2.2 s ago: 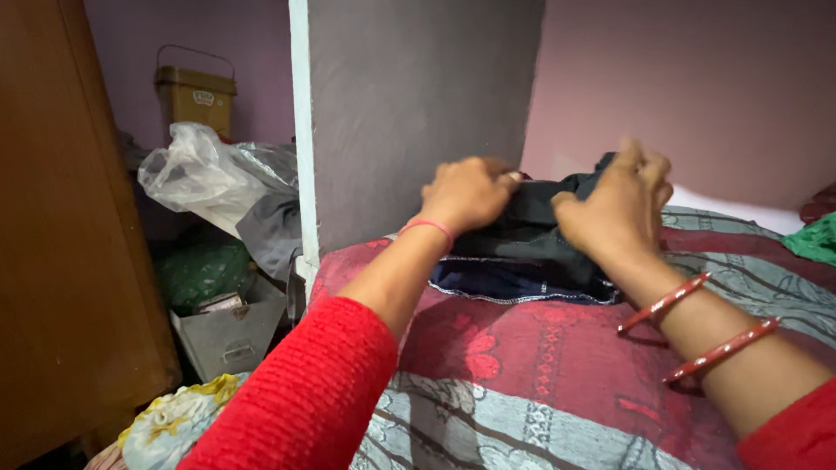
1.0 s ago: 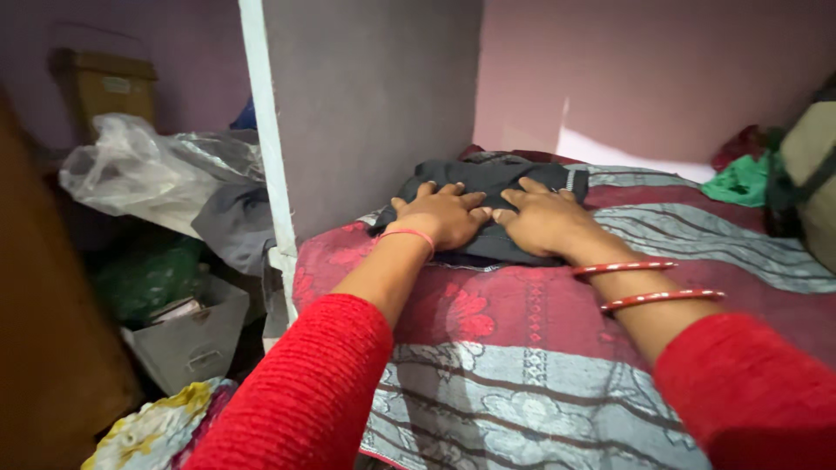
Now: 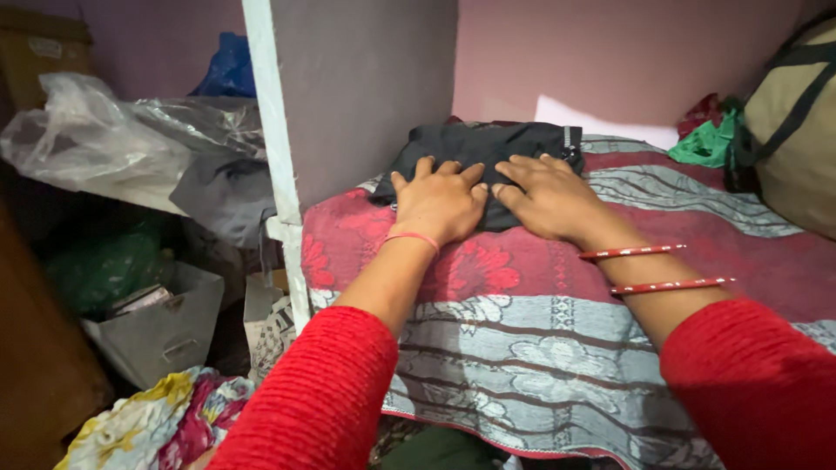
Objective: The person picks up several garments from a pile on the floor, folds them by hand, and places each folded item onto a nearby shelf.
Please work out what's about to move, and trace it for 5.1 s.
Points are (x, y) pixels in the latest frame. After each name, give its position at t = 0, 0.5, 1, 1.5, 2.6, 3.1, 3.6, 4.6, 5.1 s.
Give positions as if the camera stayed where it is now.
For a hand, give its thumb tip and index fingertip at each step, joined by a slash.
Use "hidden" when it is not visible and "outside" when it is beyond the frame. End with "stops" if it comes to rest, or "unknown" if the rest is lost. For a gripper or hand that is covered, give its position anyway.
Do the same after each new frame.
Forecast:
black folded garment: (489, 159) (507, 159) (532, 180) (685, 245) stops
left hand: (483, 188)/(477, 166) (493, 185)/(479, 163) (507, 212)/(494, 189) (572, 377)/(561, 310) outside outside outside outside outside
right hand: (501, 192)/(504, 166) (504, 189)/(508, 161) (526, 183)/(529, 168) (614, 381)/(593, 320) outside outside outside outside outside

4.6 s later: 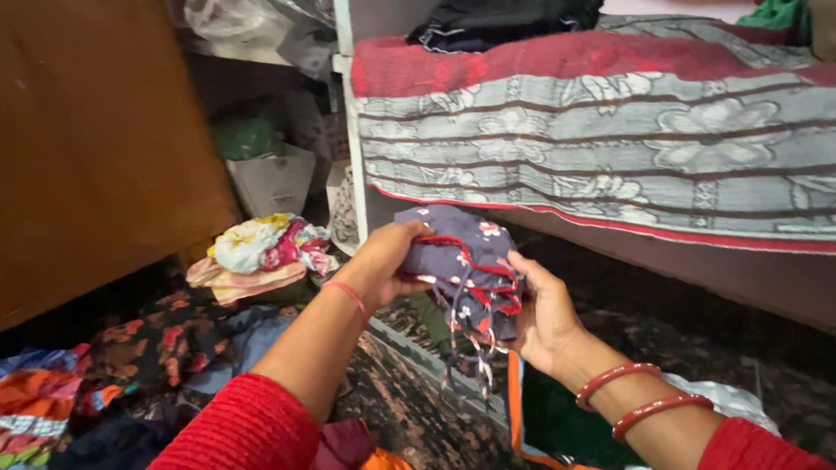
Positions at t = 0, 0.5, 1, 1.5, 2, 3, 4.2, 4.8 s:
purple floral garment with drawstrings: (461, 265) (379, 137) outside outside outside outside outside (457, 129)
left hand: (426, 228)/(431, 232) (344, 108)/(360, 123) outside outside (444, 21)/(435, 18) (448, 16)/(452, 7) (448, 41)/(457, 6) (481, 47)/outside
right hand: (516, 253)/(487, 265) (439, 126)/(418, 143) outside outside (485, 12)/outside outside (473, 27)/outside (495, 34)/(496, 10)

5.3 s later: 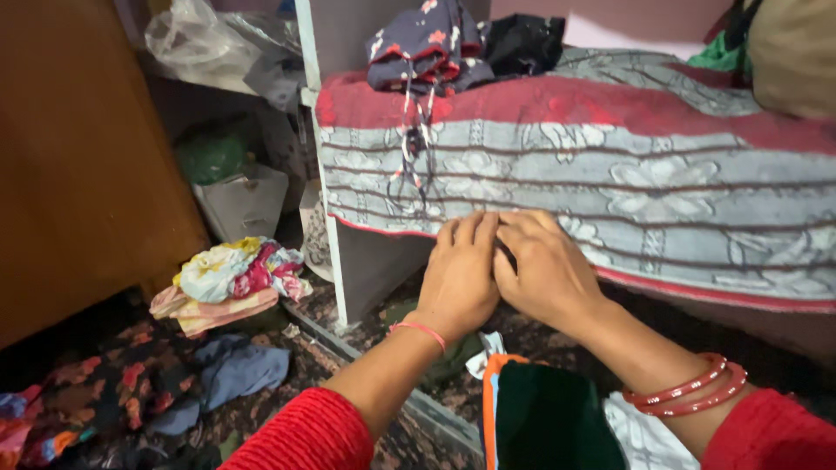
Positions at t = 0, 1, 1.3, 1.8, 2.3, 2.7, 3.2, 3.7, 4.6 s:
dark green velvet garment: (551, 418) (564, 431) (561, 430) (564, 417) (497, 334) (395, 285) (255, 102) (115, 2) outside
left hand: (491, 259)/(491, 209) (557, 448)/(531, 403) (541, 437)/(496, 396) (541, 382)/(541, 375) (458, 292)/(468, 290) (365, 237)/(390, 224) (234, 50)/(282, 59) outside (365, 4)/outside
right hand: (496, 253)/(494, 224) (564, 453)/(558, 411) (565, 463)/(558, 419) (562, 414)/(554, 382) (530, 314)/(498, 334) (443, 260)/(417, 272) (350, 102)/(311, 122) (239, 5)/(199, 22) outside

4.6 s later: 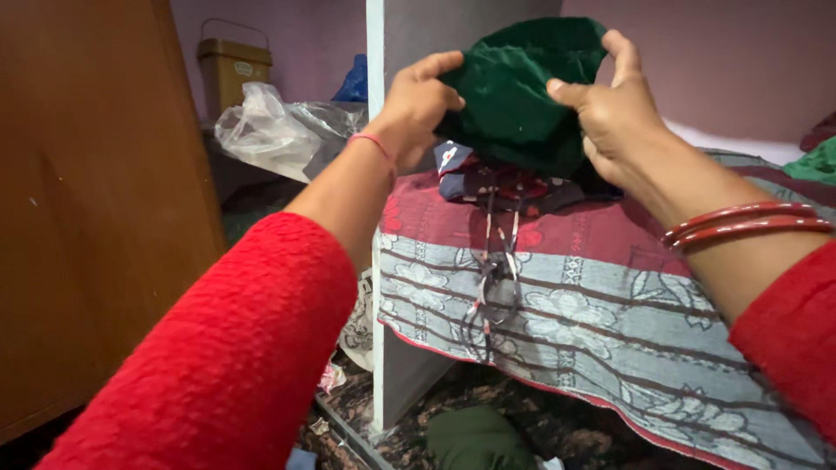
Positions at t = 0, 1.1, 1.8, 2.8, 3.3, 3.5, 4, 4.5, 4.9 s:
dark green velvet garment: (525, 94) (523, 112) (523, 133) (528, 126) (529, 115) (524, 117) (537, 134) stops
left hand: (456, 102)/(457, 64) (507, 135)/(504, 113) (510, 139)/(514, 142) (535, 138)/(539, 143) (541, 145)/(539, 123) (557, 141)/(561, 122) (621, 262)/(638, 230) outside/(672, 449) outside
right hand: (556, 92)/(606, 37) (528, 136)/(535, 92) (526, 139)/(535, 142) (547, 143)/(548, 147) (545, 149)/(556, 122) (561, 154)/(572, 123) (623, 282)/(625, 236) outside/(667, 458) outside

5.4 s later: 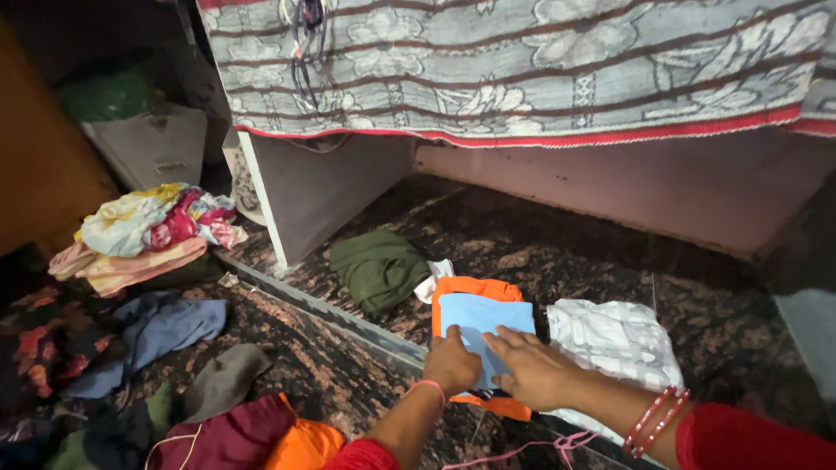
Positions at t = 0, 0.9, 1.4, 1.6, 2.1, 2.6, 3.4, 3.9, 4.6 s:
light blue and navy garment: (486, 333) (484, 326) (456, 288) (446, 275) (440, 277) (459, 318) (271, 153) outside outside
left hand: (473, 356)/(452, 326) (483, 325)/(473, 325) (439, 274)/(438, 279) (422, 259)/(419, 260) (407, 262)/(415, 266) (442, 317)/(441, 321) (253, 161)/(247, 153) outside outside
right hand: (499, 382)/(489, 332) (498, 365)/(493, 315) (466, 296)/(475, 275) (468, 268)/(463, 263) (461, 272)/(458, 265) (475, 315)/(473, 304) (312, 147)/(308, 144) outside outside

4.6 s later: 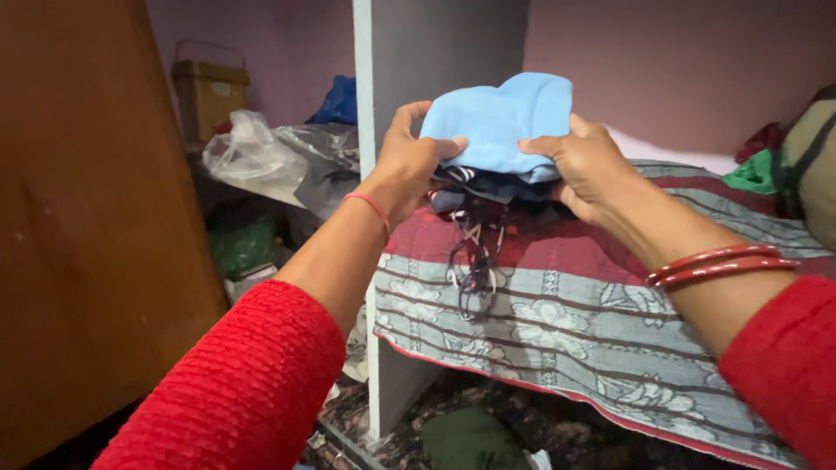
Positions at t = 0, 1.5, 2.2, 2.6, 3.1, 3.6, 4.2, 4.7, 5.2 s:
light blue and navy garment: (496, 133) (584, 60) (529, 112) (526, 118) (512, 145) (512, 145) (517, 132) stops
left hand: (465, 144)/(435, 108) (543, 68)/(528, 26) (483, 126)/(477, 102) (494, 126)/(482, 109) (521, 143)/(520, 135) (520, 141)/(519, 134) (527, 148)/(522, 132) (533, 173)/(534, 151) (535, 194)/(537, 162)
right hand: (522, 142)/(524, 118) (621, 64)/(607, 46) (534, 123)/(547, 105) (542, 112)/(583, 69) (526, 153)/(520, 138) (530, 154)/(527, 141) (539, 157)/(535, 144) (537, 176)/(536, 153) (544, 195)/(542, 163)

